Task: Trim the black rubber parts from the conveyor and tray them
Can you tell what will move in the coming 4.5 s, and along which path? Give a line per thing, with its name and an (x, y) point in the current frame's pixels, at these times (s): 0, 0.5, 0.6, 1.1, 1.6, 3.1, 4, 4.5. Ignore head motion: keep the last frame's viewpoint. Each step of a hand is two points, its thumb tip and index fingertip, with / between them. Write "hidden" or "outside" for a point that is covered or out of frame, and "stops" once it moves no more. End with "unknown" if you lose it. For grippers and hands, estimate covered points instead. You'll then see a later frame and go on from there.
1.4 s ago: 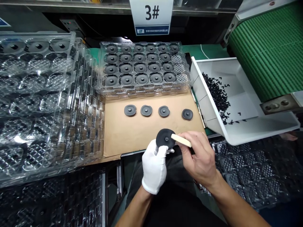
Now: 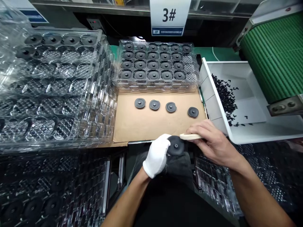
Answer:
black oval rubber part: (176, 146) (173, 140) (171, 136) (163, 120) (165, 122) (170, 129) (172, 139) (169, 135)
cream-colored trimming stick: (191, 137) (185, 136) (185, 135) (187, 131) (180, 128) (187, 132) (182, 134) (179, 136)
left hand: (169, 140)/(175, 144) (165, 136)/(173, 134) (162, 134)/(170, 130) (163, 126)/(168, 124) (164, 129)/(168, 129) (164, 133)/(171, 134) (163, 136)/(170, 135) (163, 134)/(167, 132)
right hand: (192, 138)/(185, 137) (189, 137)/(182, 135) (187, 137)/(182, 134) (183, 134)/(181, 127) (181, 133)/(177, 126) (187, 135)/(183, 127) (184, 136)/(178, 133) (176, 138)/(171, 133)

